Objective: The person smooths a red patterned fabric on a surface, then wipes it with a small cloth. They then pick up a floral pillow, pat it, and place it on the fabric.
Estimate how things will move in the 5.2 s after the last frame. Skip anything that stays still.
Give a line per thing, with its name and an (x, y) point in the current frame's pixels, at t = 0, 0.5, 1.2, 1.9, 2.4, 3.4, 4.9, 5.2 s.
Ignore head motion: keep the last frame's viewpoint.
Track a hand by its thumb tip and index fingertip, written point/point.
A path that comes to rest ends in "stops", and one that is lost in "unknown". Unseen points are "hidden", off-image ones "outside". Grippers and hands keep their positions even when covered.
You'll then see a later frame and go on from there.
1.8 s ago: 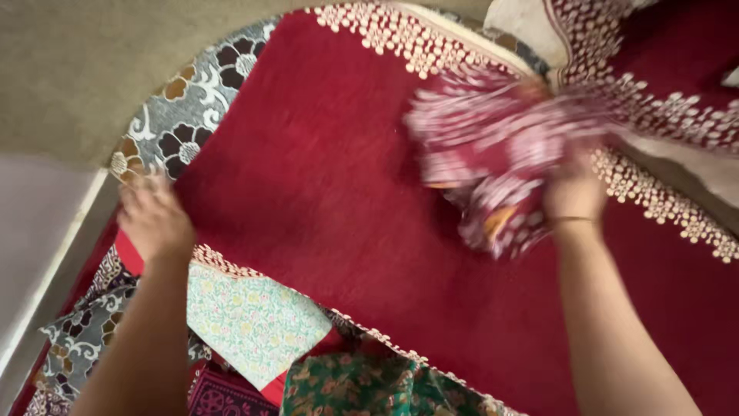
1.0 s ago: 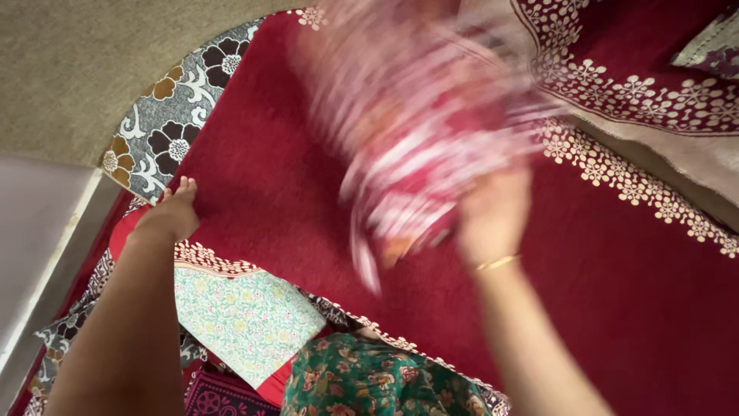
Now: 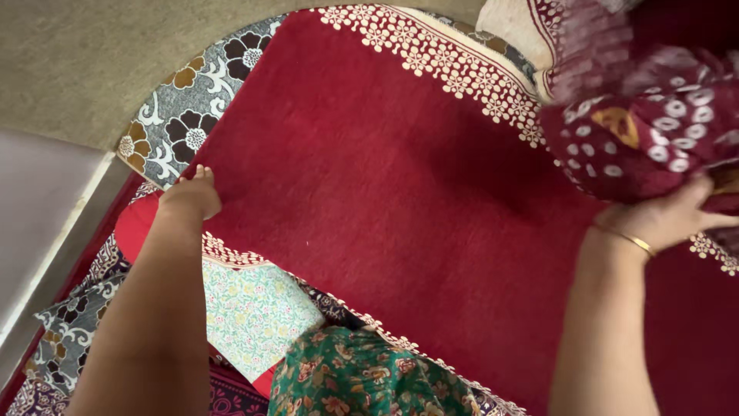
maroon and white patterned cloth: (647, 121) (355, 282) outside outside outside outside hidden hidden
left hand: (204, 196)/(206, 166) (251, 236)/(244, 197) (415, 230)/(413, 204) outside outside outside outside outside
right hand: (675, 170)/(704, 160) (423, 297)/(411, 268) outside outside outside outside outside outside

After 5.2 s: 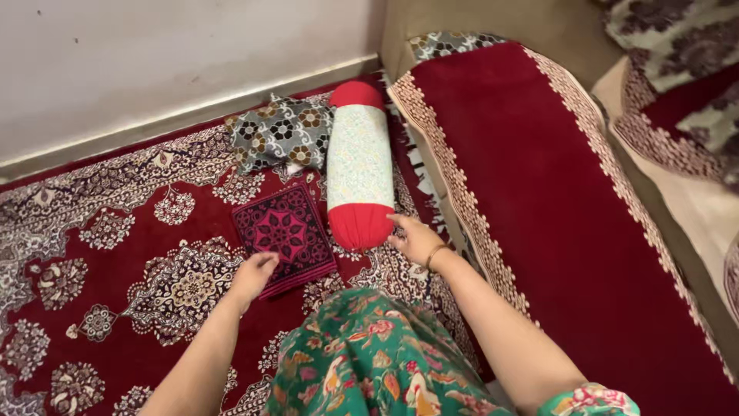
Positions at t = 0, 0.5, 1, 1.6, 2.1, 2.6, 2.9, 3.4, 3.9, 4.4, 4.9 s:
grey floral square pillow: (294, 132) (294, 132) (294, 132) (294, 129) (346, 77) (496, 55) (605, 30) outside outside outside outside
left hand: (276, 259)/(276, 255) (275, 217)/(280, 219) (311, 171)/(312, 176) (299, 149)/(297, 162) (325, 85)/(332, 92) (444, 20)/(454, 43) outside/(572, 9) outside outside outside outside
right hand: (389, 240)/(389, 216) (359, 193)/(359, 175) (351, 165)/(352, 153) (375, 147)/(374, 138) (414, 92)/(429, 86) (561, 115)/(564, 105) (674, 80)/(723, 66) outside outside outside outside

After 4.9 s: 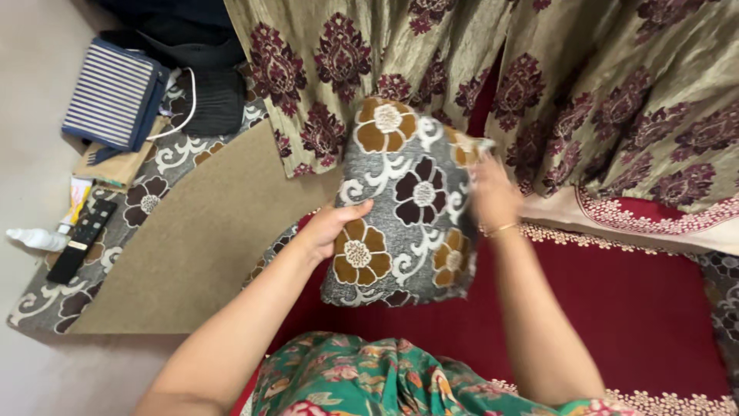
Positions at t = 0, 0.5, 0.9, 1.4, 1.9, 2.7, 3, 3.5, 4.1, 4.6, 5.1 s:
grey floral square pillow: (404, 208) (412, 171) (455, 202) (480, 207) (497, 266) (463, 230) (439, 223) (444, 199) (476, 220) (470, 184) (467, 219)
left hand: (365, 204)/(377, 198) (359, 169)/(379, 170) (397, 192)/(411, 188) (379, 201)/(381, 182) (382, 193)/(399, 210) (405, 223)/(411, 206) (392, 216)/(395, 197) (381, 195)/(393, 183) (417, 216)/(419, 194) (405, 175)/(409, 163) (374, 195)/(391, 190)
right hand: (477, 165)/(488, 156) (475, 217)/(490, 186) (413, 269)/(425, 212) (543, 231)/(537, 198) (584, 244)/(571, 227) (469, 230)/(519, 165) (553, 166)/(592, 146) (570, 180)/(614, 144) (569, 186)/(612, 140) (462, 252)/(492, 205) (633, 194)/(611, 182)

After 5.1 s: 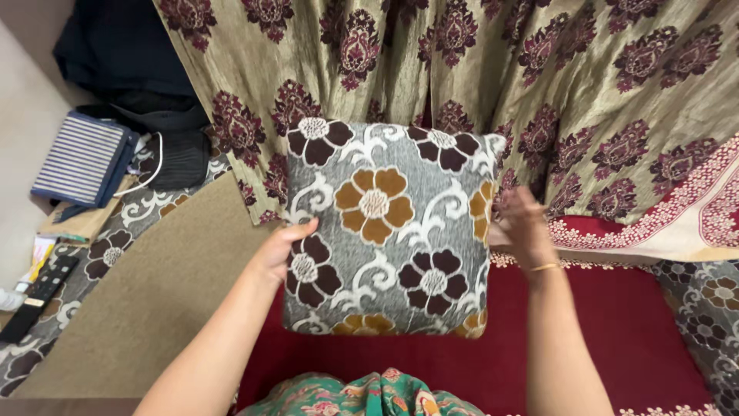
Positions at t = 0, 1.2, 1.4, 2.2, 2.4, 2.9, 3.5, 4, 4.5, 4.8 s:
grey floral square pillow: (387, 229) (388, 228) (408, 227) (415, 221) (446, 196) (441, 210) (404, 200) (405, 225) (404, 227) (423, 220)
left hand: (313, 221)/(331, 218) (340, 227)/(353, 220) (307, 205)/(323, 204) (272, 174)/(308, 181) (305, 195)/(320, 186) (358, 204)/(363, 201) (349, 206)/(362, 206) (347, 234)/(345, 227) (344, 234)/(333, 203) (317, 167)/(326, 164)
right hand: (533, 200)/(523, 195) (449, 232)/(445, 223) (468, 236)/(473, 216) (465, 233)/(472, 212) (491, 225)/(499, 201) (494, 225)/(505, 208) (434, 258)/(436, 242) (486, 210)/(487, 217) (473, 242)/(471, 225) (477, 241)/(499, 212)

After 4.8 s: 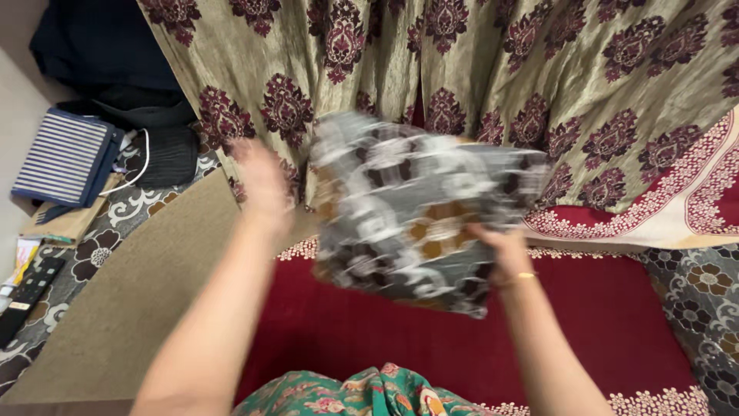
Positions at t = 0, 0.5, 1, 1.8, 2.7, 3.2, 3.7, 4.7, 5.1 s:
grey floral square pillow: (418, 214) (422, 220) (445, 212) (404, 171) (382, 210) (400, 200) (457, 217) (422, 198) (401, 243)
left hand: (311, 162)/(320, 159) (325, 185)/(342, 197) (297, 191)/(331, 205) (326, 202)/(346, 197) (329, 211)/(330, 196) (327, 195)/(322, 178) (247, 149)/(266, 152) (315, 195)/(336, 196) (345, 219)/(341, 205)
right hand: (472, 233)/(493, 204) (487, 225)/(492, 203) (497, 220)/(498, 200) (456, 240)/(456, 220) (513, 200)/(509, 197) (446, 257)/(446, 234) (514, 248)/(511, 225) (492, 216)/(490, 212) (454, 252)/(454, 237)

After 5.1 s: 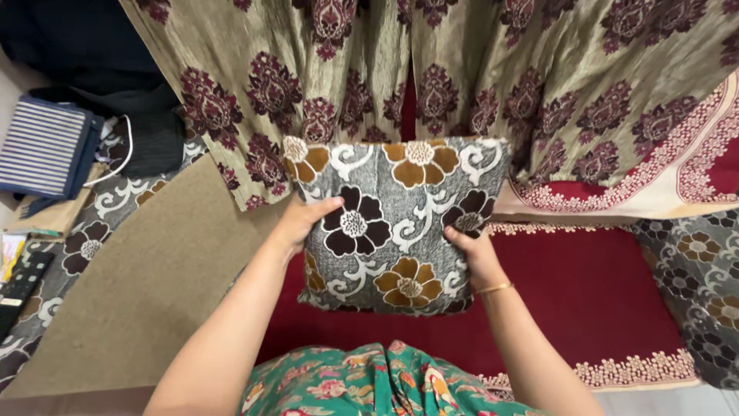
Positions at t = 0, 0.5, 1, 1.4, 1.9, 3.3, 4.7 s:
grey floral square pillow: (395, 222) (391, 203) (396, 203) (377, 193) (367, 201) (399, 223) (396, 190)
left hand: (338, 200)/(333, 185) (338, 174)/(338, 163) (357, 170)/(354, 164) (320, 159)/(326, 157) (306, 163)/(318, 159) (313, 204)/(337, 208) (339, 197)/(342, 182)
right hand: (448, 230)/(447, 214) (412, 240)/(432, 190) (373, 281)/(418, 199) (530, 145)/(573, 112) (538, 151)/(592, 126) (482, 200)/(476, 177) (416, 185)/(408, 147)

